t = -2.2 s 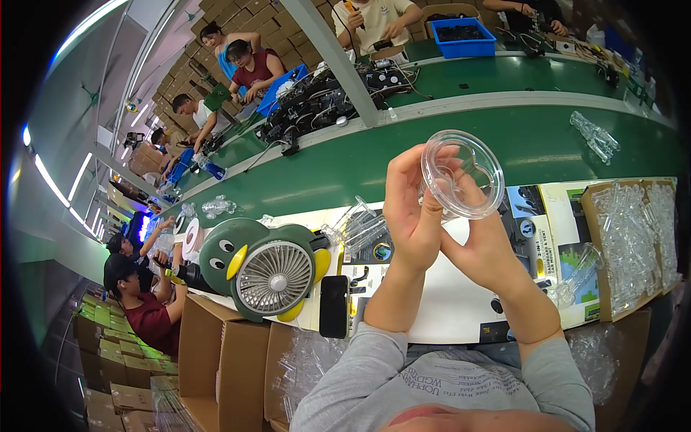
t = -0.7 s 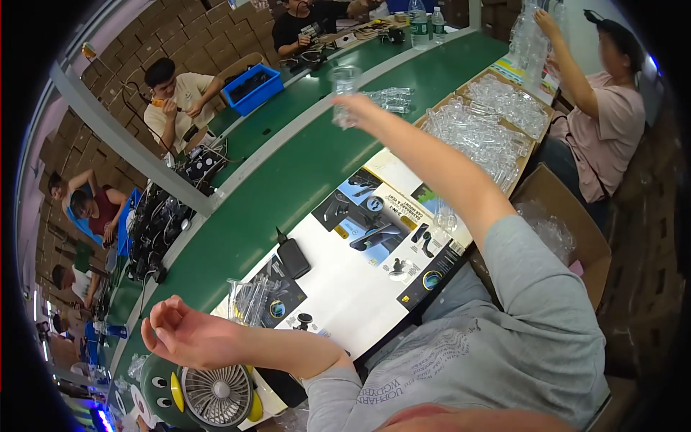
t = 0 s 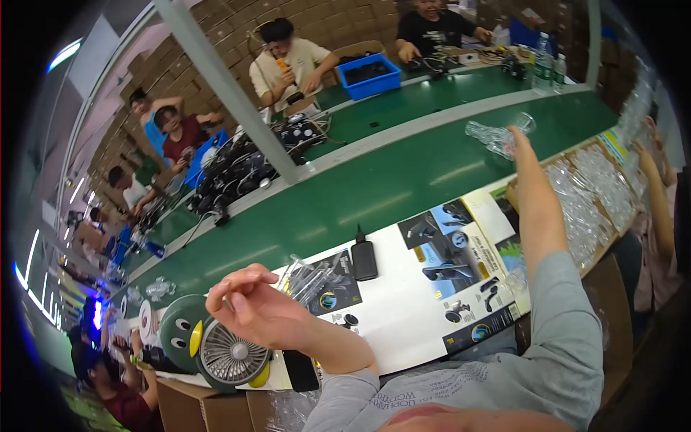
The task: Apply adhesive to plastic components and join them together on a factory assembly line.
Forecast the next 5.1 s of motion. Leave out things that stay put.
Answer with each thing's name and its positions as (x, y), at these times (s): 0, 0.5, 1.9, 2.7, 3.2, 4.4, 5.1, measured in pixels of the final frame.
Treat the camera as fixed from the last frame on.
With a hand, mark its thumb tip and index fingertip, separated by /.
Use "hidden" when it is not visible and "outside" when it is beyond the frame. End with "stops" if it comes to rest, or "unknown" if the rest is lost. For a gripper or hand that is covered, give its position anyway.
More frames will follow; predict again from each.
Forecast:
clear plastic flanged stem: (518, 132) (477, 96) (414, 207) (381, 268) (383, 277) (382, 282) (373, 326)
clear plastic rocket body: (491, 137) (441, 110) (279, 264) (268, 286) (271, 288) (276, 308) (285, 380)
left hand: (230, 300)/(223, 282) (308, 217)/(299, 189) (207, 274)/(217, 238) (202, 321)/(192, 258) (202, 325)/(192, 258) (208, 361)/(190, 291) outside/(191, 407)
right hand: (506, 125)/(505, 130) (463, 95)/(463, 99) (414, 248)/(403, 183) (398, 295)/(373, 242) (399, 298)/(368, 252) (401, 298)/(368, 258) (380, 328)/(360, 311)

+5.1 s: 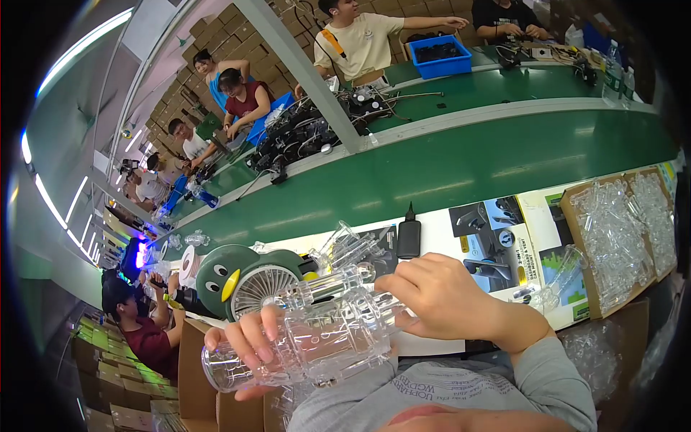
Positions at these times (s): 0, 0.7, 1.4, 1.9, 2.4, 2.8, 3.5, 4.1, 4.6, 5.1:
clear plastic flanged stem: (397, 307) (399, 307) (436, 292) (414, 301) (439, 306) (434, 301) (457, 295) (378, 261) (416, 186) (438, 162)
clear plastic rocket body: (302, 340) (312, 347) (329, 320) (314, 354) (328, 356) (327, 353) (332, 348) (313, 244) (380, 185) (405, 175)
left hand: (243, 407)/(203, 345) (253, 423)/(212, 358) (282, 398)/(214, 331) outside/(202, 379) outside/(210, 374) (284, 427)/(199, 363) (282, 425)/(201, 353) (232, 314)/(208, 274) (216, 360)/(206, 354) (219, 351)/(210, 344)
right hand: (404, 310)/(388, 288) (402, 310)/(386, 293) (424, 277)/(416, 259) (402, 304)/(392, 294) (411, 299)/(394, 291) (409, 299)/(392, 290) (409, 293)/(393, 282) (412, 245)/(417, 213) (447, 186)/(441, 171) (459, 167)/(450, 153)

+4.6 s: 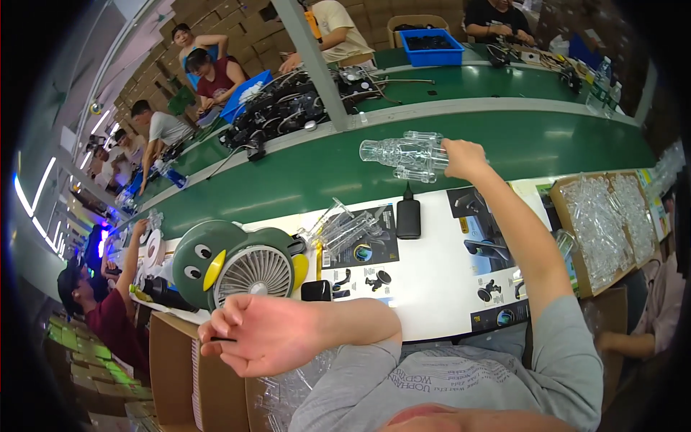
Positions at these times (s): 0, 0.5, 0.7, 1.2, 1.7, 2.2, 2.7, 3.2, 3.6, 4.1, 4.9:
clear plastic flanged stem: (445, 159) (454, 142) (455, 146) (463, 142) stops
clear plastic rocket body: (405, 156) (418, 152) stops
clear plastic flanged stem: (351, 232) (351, 232) (351, 232) (351, 232) (351, 240) (309, 252) (270, 290) (277, 279) (285, 224) (362, 165) (403, 168)
black glue bottle: (408, 216) (408, 216) (408, 216) (408, 216) (408, 216) (408, 216) (408, 216) (416, 216) (441, 171) (544, 146) (566, 167)
left hand: (222, 357)/(208, 351) (223, 344)/(211, 337) (224, 345)/(214, 339) (227, 338)/(219, 333) (230, 337)/(221, 327) (304, 258)/(217, 222) (238, 331)/(193, 312) (258, 301)/(197, 273) (303, 217)/(214, 207) (410, 167)/(356, 124) (435, 173)/(407, 135)
right hand: (453, 168)/(447, 153) (461, 153)/(453, 138) (462, 147)/(453, 136) (403, 190)/(393, 174) (368, 241)/(362, 228) (343, 258)/(345, 224) (422, 208)/(404, 203) (419, 218)/(408, 217) (429, 194)/(442, 149) (546, 141)/(540, 122) (574, 162)/(561, 134)

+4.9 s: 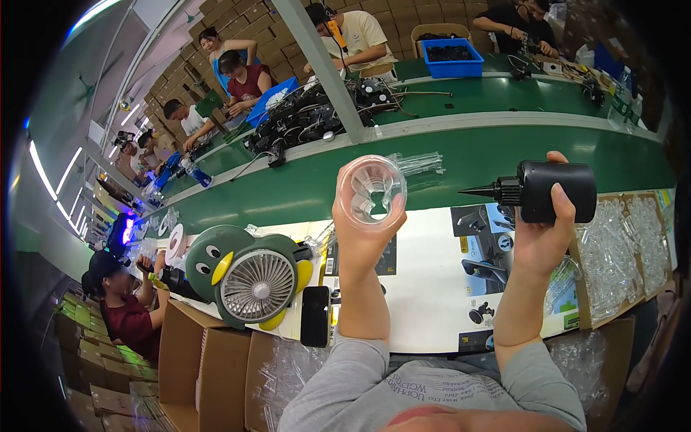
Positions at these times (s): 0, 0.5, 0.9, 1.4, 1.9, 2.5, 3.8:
clear plastic flanged stem: (371, 194) (367, 202) (366, 204) (369, 205) (373, 208) (393, 208) (393, 215)
black glue bottle: (548, 192) (544, 197) (542, 198) (539, 199) (540, 200) (539, 215) (538, 211)
left hand: (404, 199)/(375, 162) (403, 202)/(378, 170) (405, 206)/(375, 169) (407, 208)/(379, 170) (407, 211)/(380, 172) (412, 214)/(403, 176) (416, 217)/(397, 173)

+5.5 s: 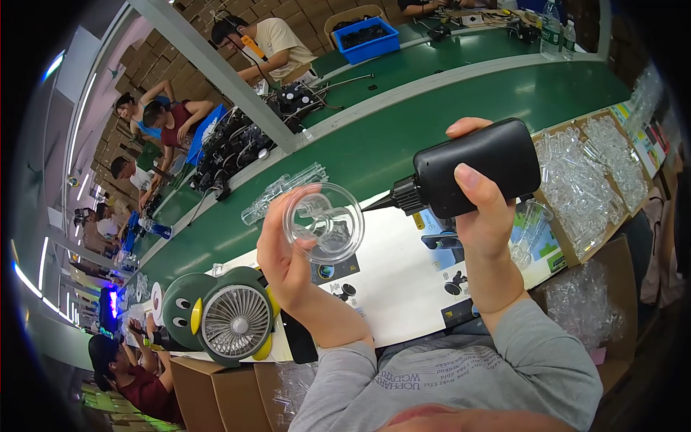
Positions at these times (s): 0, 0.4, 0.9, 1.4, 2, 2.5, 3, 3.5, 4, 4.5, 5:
clear plastic flanged stem: (322, 222) (327, 234) (335, 256) (348, 266) (355, 268) (361, 264) (362, 261) (363, 253) (256, 213) (269, 204) (273, 200)
black glue bottle: (470, 171) (467, 171) (463, 177) (459, 181) (455, 185) (451, 191) (449, 195) (453, 184) (413, 163) (351, 220) (358, 229)
left hand: (314, 233)/(297, 195) (313, 242)/(308, 202) (318, 255)/(319, 213) (330, 263)/(340, 215) (346, 262)/(354, 215) (353, 253)/(361, 210) (355, 254)/(361, 208) (354, 246)/(359, 203) (229, 210)/(218, 188) (237, 201)/(230, 181) (245, 194)/(238, 174)
right hand: (461, 171)/(461, 128) (459, 173)/(457, 132) (450, 182)/(443, 140) unknown

